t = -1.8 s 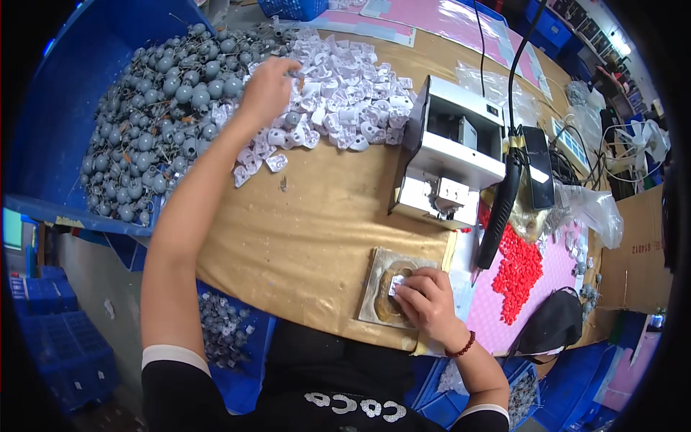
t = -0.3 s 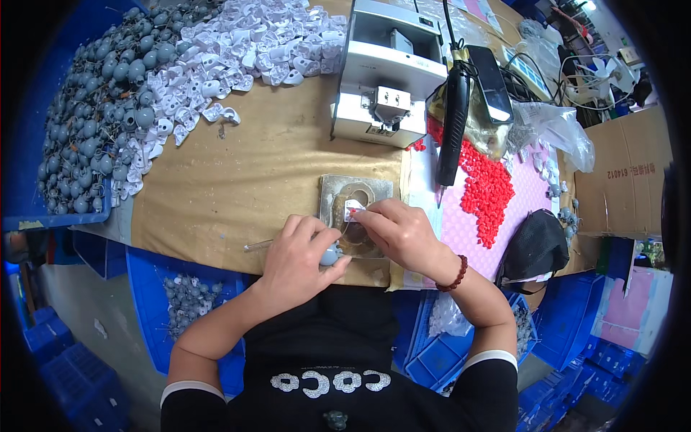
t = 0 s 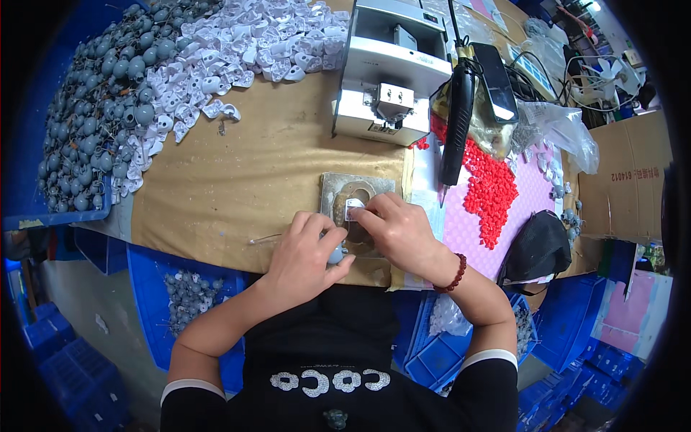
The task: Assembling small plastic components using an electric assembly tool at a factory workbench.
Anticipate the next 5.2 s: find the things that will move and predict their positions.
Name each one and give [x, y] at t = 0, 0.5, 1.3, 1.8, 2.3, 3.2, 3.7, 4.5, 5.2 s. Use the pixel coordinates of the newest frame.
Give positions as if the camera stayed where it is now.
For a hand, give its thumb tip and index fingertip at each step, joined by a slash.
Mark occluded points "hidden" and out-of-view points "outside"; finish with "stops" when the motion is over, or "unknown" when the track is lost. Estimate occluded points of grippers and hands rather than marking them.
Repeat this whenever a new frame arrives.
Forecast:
black electric screwdriver: [458, 121] [458, 121] [458, 121] [458, 121] [458, 121] [529, 54] [443, 105] [461, 139] [476, 167]
grey ball parts on a string: [335, 254] [415, 219] [402, 176] [363, 199] [365, 198] [365, 200] [365, 204] [361, 206] [358, 209]
white plastic shell piece: [353, 208] [356, 208] [359, 208] [354, 211] [359, 212] [367, 215] hidden hidden hidden
left hand: [344, 261]/[342, 236] [335, 241]/[355, 211] [338, 236]/[355, 213] [339, 237]/[350, 219] [354, 218]/[359, 195] [355, 217]/[362, 196] [354, 218]/[356, 200] stops
right hand: [370, 233]/[356, 214] [403, 228]/[389, 203] [398, 180]/[394, 159] [359, 210]/[370, 198] [367, 203]/[381, 165] [474, 43]/[476, 32] [404, 121]/[415, 75] [376, 195]/[416, 103] [389, 206]/[439, 104]

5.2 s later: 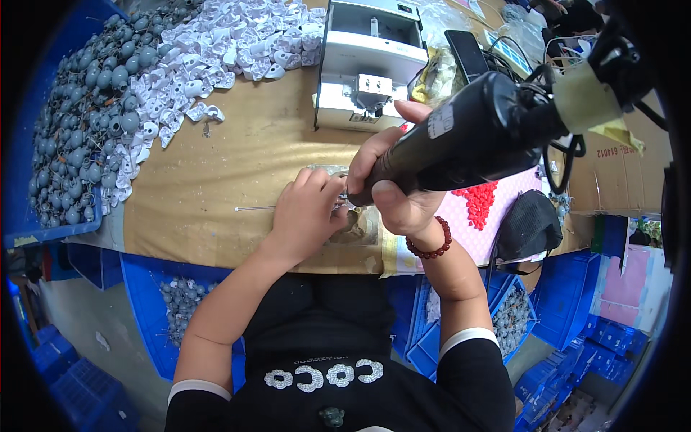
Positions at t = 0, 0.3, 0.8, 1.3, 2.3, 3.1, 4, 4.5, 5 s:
black electric screwdriver: [453, 140] [546, 23] [487, 16] [431, 93] [427, 165] [456, 100] stops
white plastic shell piece: hidden hidden hidden hidden hidden hidden hidden [219, 121] [342, 190]
left hand: [342, 209]/[341, 189] [342, 207]/[344, 185] [341, 208]/[343, 185] [340, 206]/[340, 182] [341, 204]/[342, 186] [339, 210]/[343, 189] [196, 298]/[200, 280] [222, 132]/[220, 114] [347, 212]/[344, 198]
right hand: [373, 185]/[414, 86] outside [416, 9]/outside [366, 124]/[374, 70] [342, 204]/[350, 146] [381, 171]/[387, 151] [400, 140]/[401, 136] [397, 138]/[400, 137] [408, 140]/[406, 134]

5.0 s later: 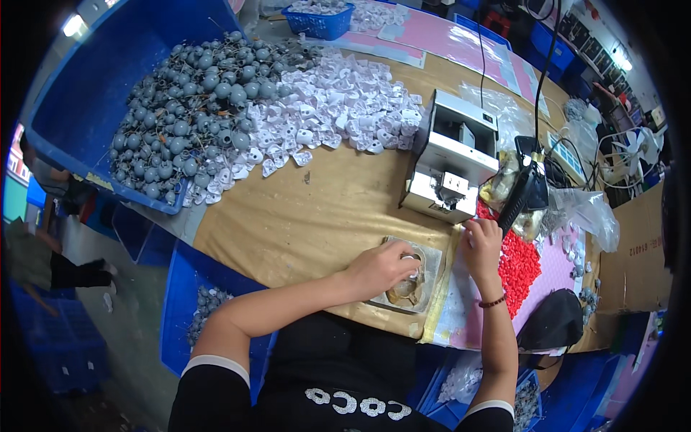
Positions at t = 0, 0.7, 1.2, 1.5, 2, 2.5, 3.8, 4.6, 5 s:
grey ball parts on a string: hidden hidden [243, 79] [211, 15] [200, 56] [204, 69] [341, 261] [337, 296] [336, 269]
left hand: [409, 281]/[410, 269] [318, 179]/[319, 164] [237, 87]/[242, 68] [226, 22]/[205, 10] [210, 57]/[201, 44] [172, 57]/[198, 47] [318, 247]/[326, 236] [317, 301]/[305, 298] [309, 274]/[301, 276]
right hand: [470, 232]/[469, 228] [413, 281]/[412, 273] [430, 275]/[435, 261] [456, 261]/[460, 248] [386, 218]/[382, 207] [226, 50]/[217, 57] [430, 284]/[428, 272] [419, 288]/[409, 271] [417, 292]/[412, 276]

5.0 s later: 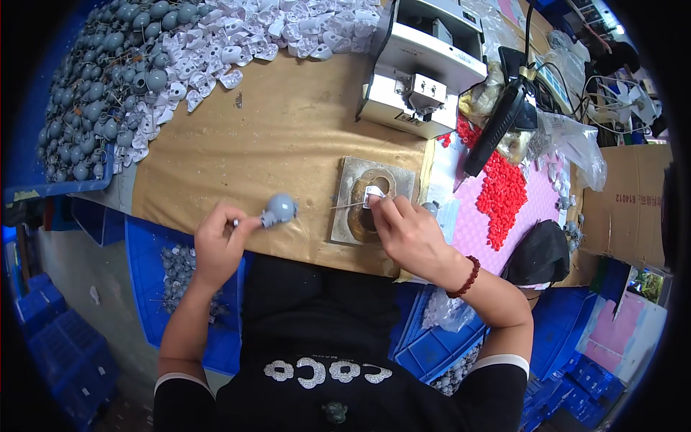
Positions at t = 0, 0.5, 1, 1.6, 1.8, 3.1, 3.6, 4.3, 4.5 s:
black electric screwdriver: [496, 124] [496, 124] [496, 124] [496, 124] [496, 124] [526, 42] [506, 131] [470, 192] [475, 184]
grey ball parts on a string: [281, 208] [284, 197] [283, 212] [383, 189] [379, 186] [382, 188] [288, 213] stops
left hand: [251, 219]/[242, 224] [359, 240]/[368, 205] [362, 230]/[372, 202] [361, 220]/[367, 204] [361, 218]/[365, 205] [372, 205]/[378, 184] [371, 205]/[378, 184] stops
right hand: [387, 224]/[378, 206] [391, 222]/[379, 202] [421, 221]/[419, 206] [381, 204]/[385, 174] [380, 199]/[388, 170] [465, 25]/[482, 25] [399, 153]/[432, 133] [374, 199]/[446, 128] [378, 194]/[449, 122]

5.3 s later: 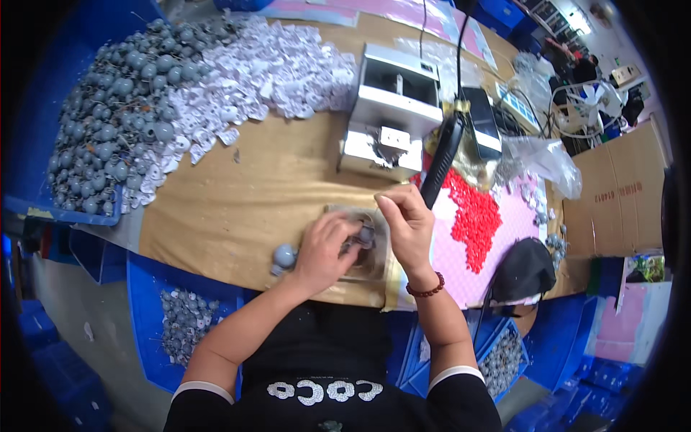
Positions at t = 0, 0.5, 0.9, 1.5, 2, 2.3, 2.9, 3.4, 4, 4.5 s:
white plastic shell piece: [364, 244] [309, 117] hidden hidden hidden hidden hidden hidden hidden hidden
grey ball parts on a string: [364, 234] [297, 101] outside hidden hidden hidden hidden hidden hidden hidden
white plastic shell piece: hidden hidden hidden hidden [238, 136] [267, 177] [354, 238] stops
grey ball parts on a string: hidden hidden hidden hidden hidden hidden hidden [164, 65] outside [318, 237]
left hand: [352, 248]/[353, 228] [295, 122]/[300, 96] outside [216, 22]/[219, 17] [232, 146]/[235, 130] [272, 187]/[272, 173] [350, 241]/[351, 210] [186, 80]/[194, 62] [213, 3]/outside [314, 232]/[327, 221]
right hand: [375, 206]/[375, 204] [442, 193]/[433, 189] [473, 188]/[466, 184] [444, 191]/[443, 184] [450, 210]/[450, 200] [454, 199]/[455, 197] [369, 245]/[366, 238] [366, 251]/[359, 241] [386, 237]/[393, 208] [385, 235]/[370, 219]

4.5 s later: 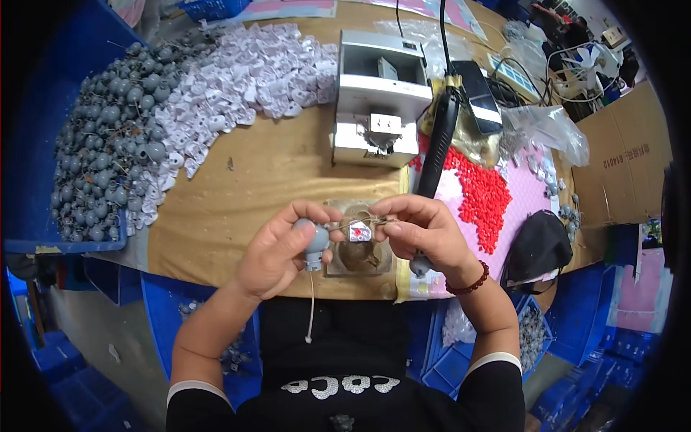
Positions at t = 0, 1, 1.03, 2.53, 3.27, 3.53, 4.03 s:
black electric screwdriver: [439, 140] [439, 140] [439, 140] [439, 140] [498, 101] [422, 64] [438, 145]
grey ball parts on a string: [313, 238] [312, 237] [312, 237] [362, 220] stops
left hand: [307, 234]/[320, 221] [343, 262]/[355, 234] [344, 262]/[355, 233] [357, 239]/[361, 219] stops
right hand: [383, 227]/[367, 212] [386, 256]/[371, 238] [390, 257]/[376, 238] [418, 163]/[444, 137] [422, 101]/[452, 73] [386, 62]/[396, 63] [360, 191]/[383, 160]

